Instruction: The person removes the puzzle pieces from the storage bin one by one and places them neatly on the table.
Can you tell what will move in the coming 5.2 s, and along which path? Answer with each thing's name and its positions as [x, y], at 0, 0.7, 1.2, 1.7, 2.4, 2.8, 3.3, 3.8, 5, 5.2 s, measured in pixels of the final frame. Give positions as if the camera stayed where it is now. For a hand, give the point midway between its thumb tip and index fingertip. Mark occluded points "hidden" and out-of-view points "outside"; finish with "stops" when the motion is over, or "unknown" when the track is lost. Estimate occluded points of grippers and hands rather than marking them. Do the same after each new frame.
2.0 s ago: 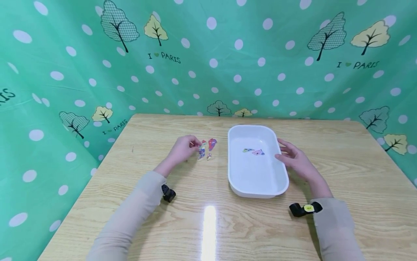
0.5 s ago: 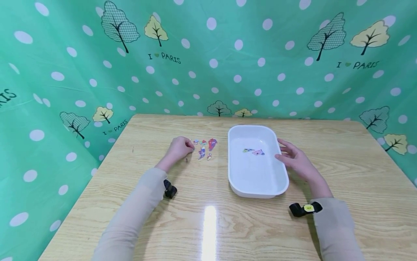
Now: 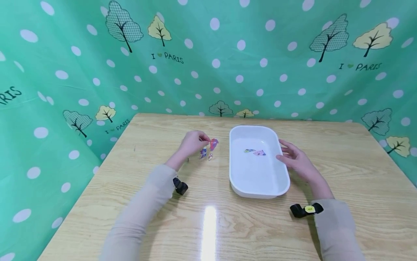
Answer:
pink and purple puzzle piece: [260, 153] [260, 153] [260, 153] [260, 153] [261, 157] [260, 157] [263, 153] [260, 150] [226, 140] [217, 141]
left hand: [206, 143] [241, 140] [257, 145] [260, 152] [259, 158] [258, 158] [260, 153] [258, 151] [222, 141] [213, 141]

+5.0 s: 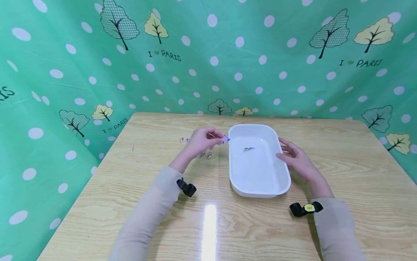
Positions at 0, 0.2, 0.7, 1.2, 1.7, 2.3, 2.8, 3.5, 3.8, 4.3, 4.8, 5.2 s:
pink and purple puzzle piece: [224, 139] [216, 140] [196, 142] [184, 146] stops
left hand: [221, 139] [211, 140] [191, 143] [179, 147] [180, 148] [181, 144] [202, 135] [238, 131] [249, 137] [251, 147] [248, 151] [245, 151]

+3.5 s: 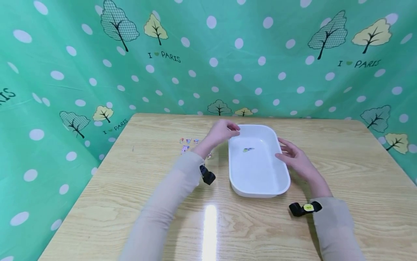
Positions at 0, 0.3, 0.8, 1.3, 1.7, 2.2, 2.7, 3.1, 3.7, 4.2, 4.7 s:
green and purple puzzle piece: [248, 149] [248, 149] [248, 149] [251, 149] [252, 151] [254, 149] [255, 141] [253, 138] [238, 138] [218, 139] [195, 140]
left hand: [237, 132] [249, 138] [250, 147] [248, 152] [245, 152] [251, 149] [255, 144] [255, 141] [239, 140] [218, 140] [194, 141]

